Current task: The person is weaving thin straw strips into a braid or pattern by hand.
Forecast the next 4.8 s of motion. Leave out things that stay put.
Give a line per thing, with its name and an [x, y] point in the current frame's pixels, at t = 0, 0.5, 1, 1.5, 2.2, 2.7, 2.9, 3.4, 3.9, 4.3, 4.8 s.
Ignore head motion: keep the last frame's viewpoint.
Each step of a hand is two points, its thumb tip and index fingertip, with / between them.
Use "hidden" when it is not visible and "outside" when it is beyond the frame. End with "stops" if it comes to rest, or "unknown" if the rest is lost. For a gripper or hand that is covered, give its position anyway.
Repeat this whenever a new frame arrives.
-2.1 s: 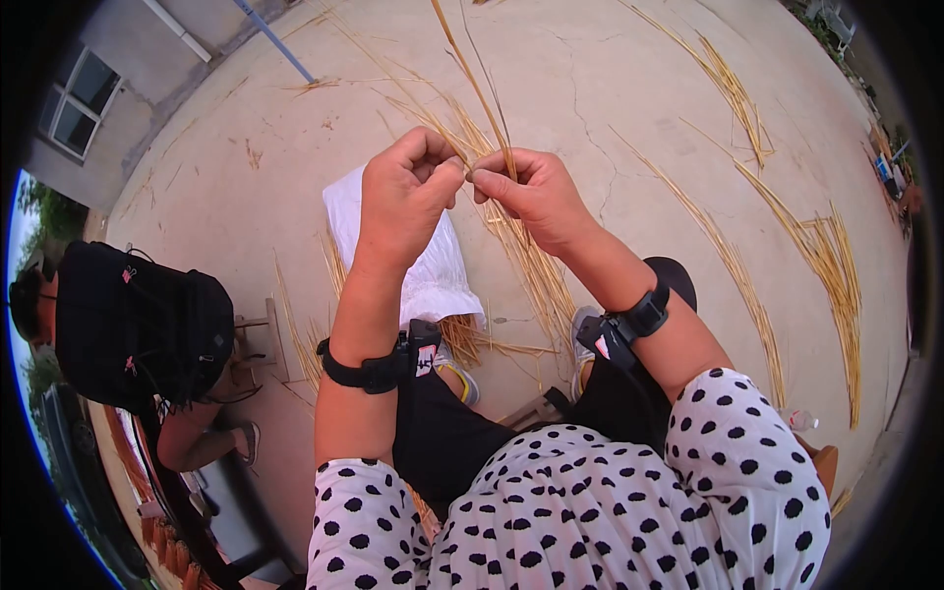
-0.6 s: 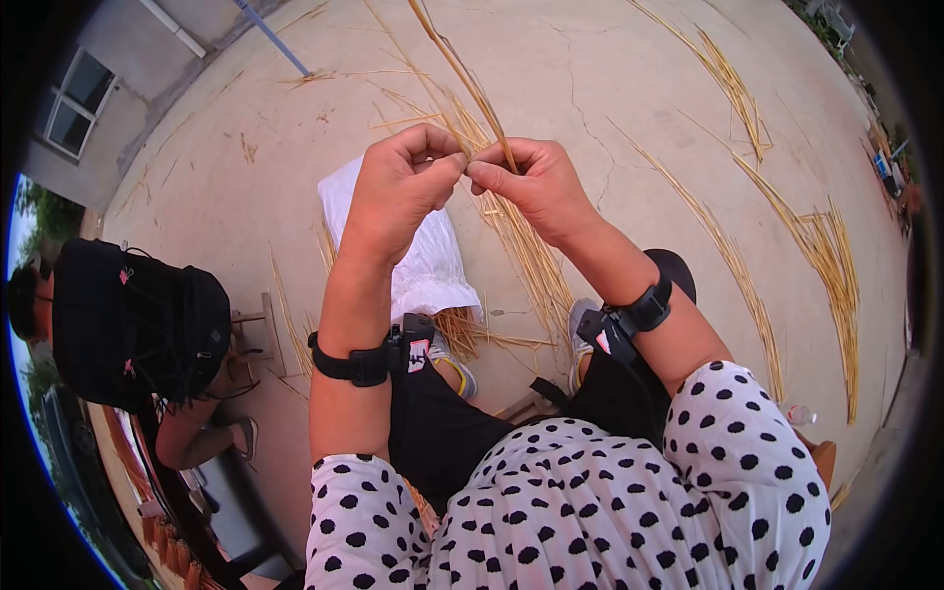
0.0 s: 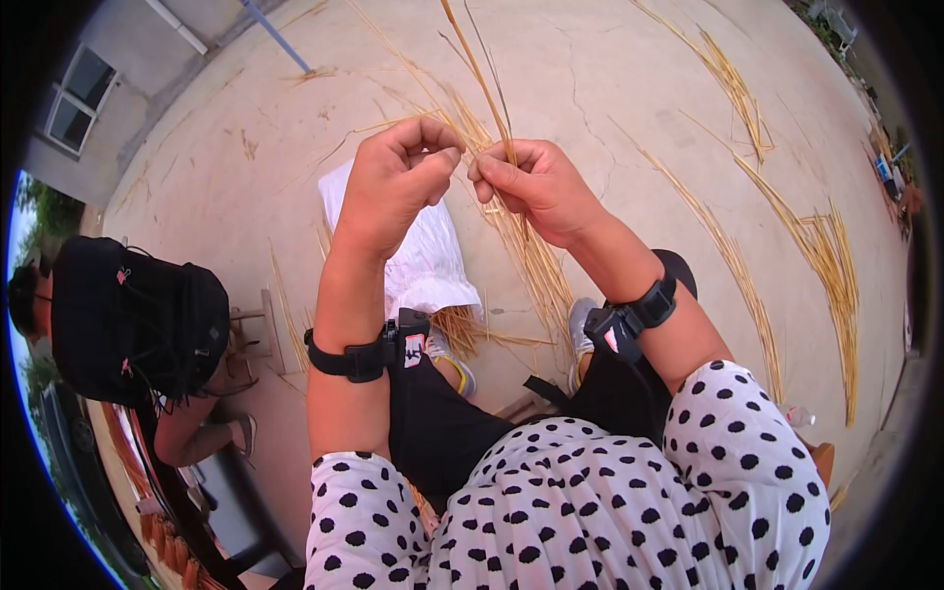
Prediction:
long straw stalk: [488, 97] [483, 93] [489, 94] [486, 97] [498, 76] [485, 72] [485, 72] [501, 67] [483, 77] [486, 80] [551, 114]
left hand: [455, 155]/[456, 153] [459, 156]/[460, 158] [463, 160]/[473, 155] [461, 158]/[468, 158] [467, 151]/[470, 153] [422, 122]/[415, 100] [430, 123]/[419, 100] [438, 127]/[441, 132] [462, 152]/[463, 142] [375, 115]/[379, 114] [450, 266]/[448, 268]
right hand: [482, 163]/[474, 180] [478, 167]/[471, 171] [489, 160]/[480, 183] [484, 162]/[473, 180] [494, 144]/[484, 162] [487, 149]/[476, 164] [487, 148]/[476, 166] [494, 142]/[481, 159] [485, 149]/[475, 164] [478, 162]/[469, 172] [523, 119]/[513, 120]

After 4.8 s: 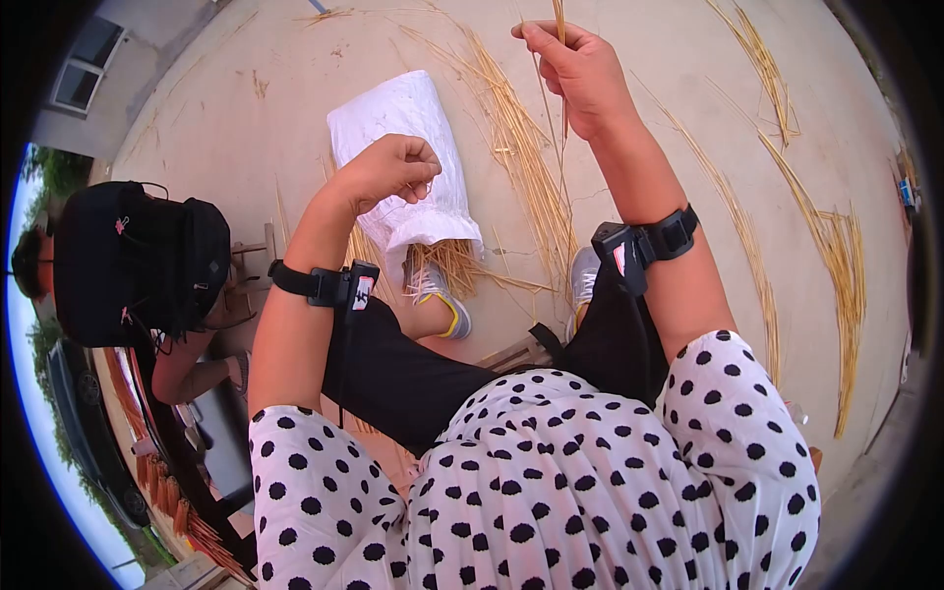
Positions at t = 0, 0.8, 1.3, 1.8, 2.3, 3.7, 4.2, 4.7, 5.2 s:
long straw stalk: [561, 27] outside outside outside outside outside [511, 5] [528, 15] [531, 8]
left hand: [445, 187]/[443, 189] [429, 170]/[425, 179] outside unknown
right hand: [527, 28]/[519, 32] [515, 15]/[505, 22] [454, 107]/[452, 111] [460, 123]/[458, 124] [486, 56]/[482, 60] [512, 42]/[504, 45] [512, 58]/[507, 62] [530, 35]/[506, 47] [548, 5]/[496, 24]

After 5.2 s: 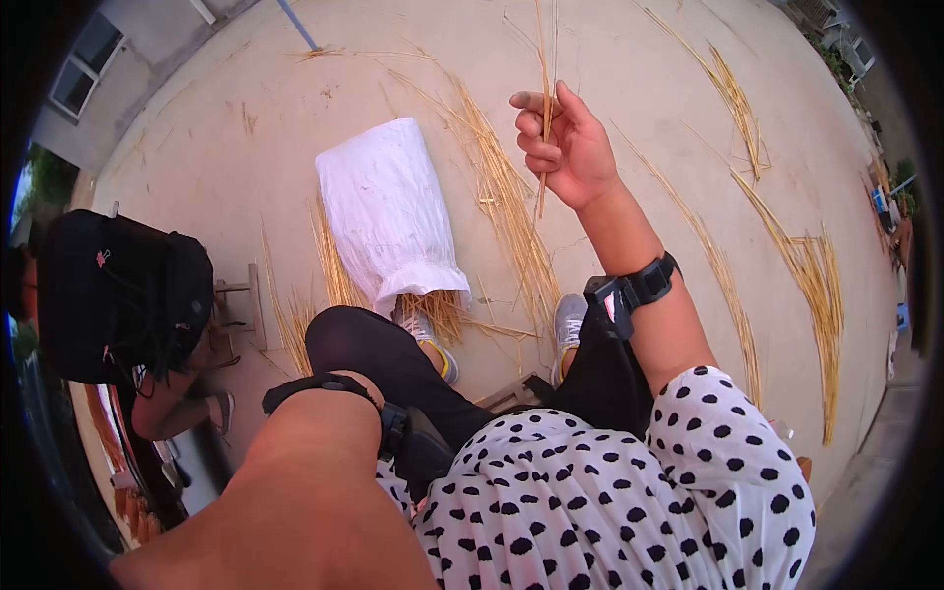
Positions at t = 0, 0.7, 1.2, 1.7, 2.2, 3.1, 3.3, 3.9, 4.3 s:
long straw stalk: [547, 88] [557, 101] [571, 96] [572, 95] [591, 96] [694, 133] [687, 123] [442, 110] [362, 110]
right hand: [561, 85]/[516, 102] [571, 87]/[523, 98] [574, 104]/[539, 101] [569, 96]/[545, 93] [587, 94]/[560, 93] [702, 128]/[692, 112] [697, 119]/[681, 103] [471, 176]/[474, 204] [472, 174]/[466, 185]

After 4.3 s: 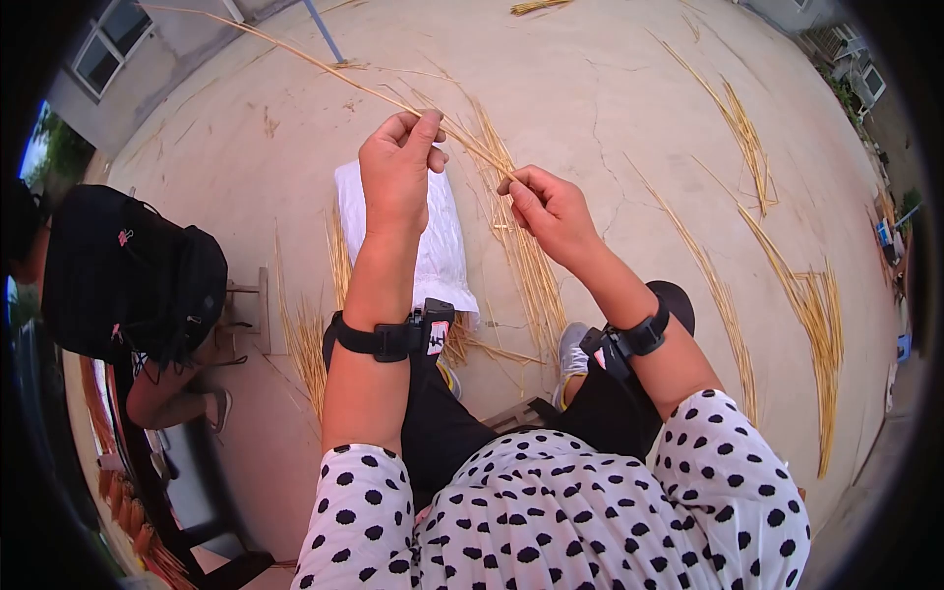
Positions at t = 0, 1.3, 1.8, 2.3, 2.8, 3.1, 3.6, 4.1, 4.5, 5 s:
long straw stalk: [413, 112] [458, 107] [453, 110] [443, 109] [453, 105] [466, 100] [491, 99] [636, 116] [475, 103] [457, 107]
bent straw sheath piece: hidden hidden hidden hidden hidden hidden hidden [388, 91] [384, 143] [361, 147]
left hand: [435, 114]/[440, 122] [474, 140]/[483, 134] [467, 141]/[477, 133] [464, 146]/[477, 142] [487, 142]/[489, 147] [482, 140]/[493, 146] [493, 157]/[497, 163] [426, 135]/[434, 134] [483, 128]/[476, 118] [473, 131]/[472, 130]
right hand: [512, 188]/[504, 198] [510, 194]/[511, 223] [514, 190]/[502, 204] [523, 174]/[507, 196] [520, 171]/[511, 186] [527, 168]/[519, 187] [521, 166]/[520, 153] [614, 125]/[597, 125] [512, 202]/[510, 207] [507, 205]/[500, 206]

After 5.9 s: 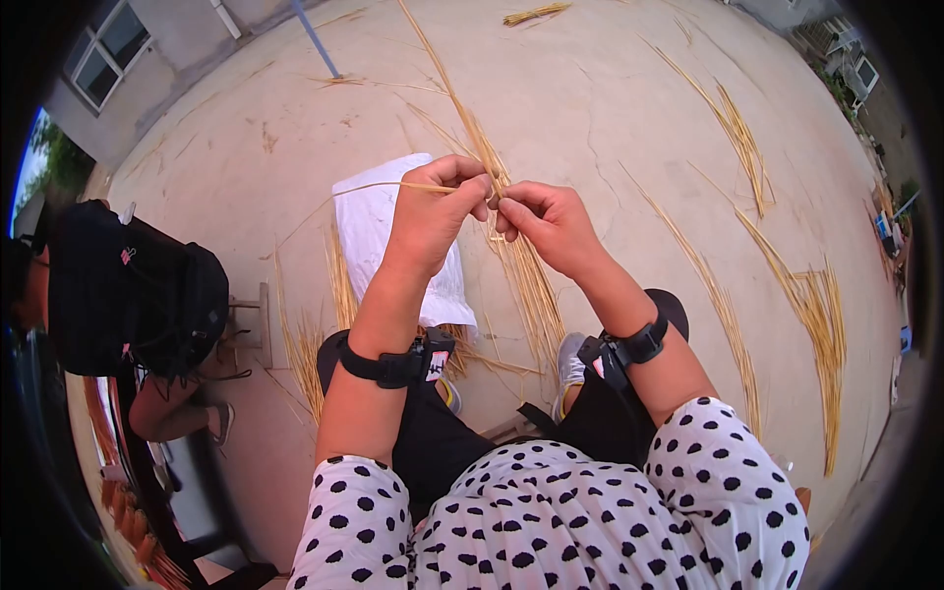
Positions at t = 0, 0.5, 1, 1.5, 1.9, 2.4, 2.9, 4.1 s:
long straw stalk: [463, 118] [450, 126] [440, 131] [451, 132] [451, 135] [451, 135] [452, 135] [459, 140]
bent straw sheath piece: [386, 183] [381, 173] [372, 161] [387, 175] [390, 174] [388, 162] [389, 158] [385, 170]
right hand: [503, 204]/[493, 208] [501, 206]/[489, 214] [504, 202]/[498, 201] [513, 196]/[510, 194] [512, 202]/[502, 206] [515, 199]/[514, 197] [510, 200]/[512, 197] [510, 194]/[502, 210]

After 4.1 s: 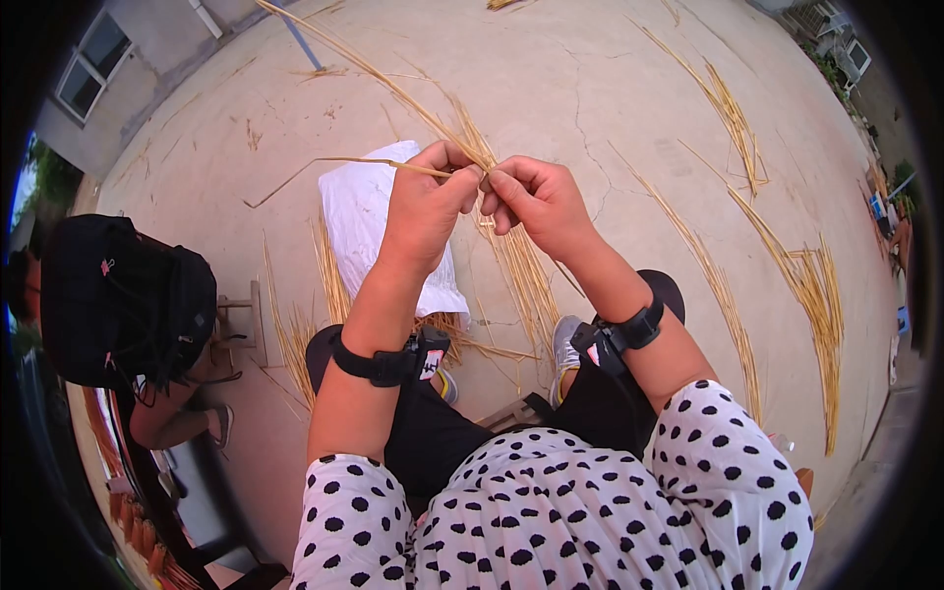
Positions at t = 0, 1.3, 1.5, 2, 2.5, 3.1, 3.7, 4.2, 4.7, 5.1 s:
long straw stalk: [437, 124] [440, 119] [463, 122] [442, 120] [437, 118] [519, 90] [549, 177] [519, 140] [478, 125] [421, 145]
bent straw sheath piece: [361, 159] [360, 171] [359, 177] [367, 187] [372, 175] [374, 189] [425, 331] hidden hidden hidden
left hand: [476, 173]/[478, 172] [469, 175]/[476, 168] [474, 179]/[483, 169] [477, 169]/[480, 169] [468, 178]/[471, 176] [447, 207]/[452, 205] [453, 330]/[452, 326] [441, 298]/[440, 304] [449, 307]/[434, 313] [384, 108]/[396, 110]
right hand: [493, 177]/[485, 195] [494, 178]/[484, 191] [502, 179]/[489, 202] [492, 174]/[483, 188] [482, 187]/[476, 202] [536, 143]/[521, 136] [544, 142]/[531, 134] [527, 147]/[513, 146] [514, 164]/[501, 160] [487, 200]/[474, 196]

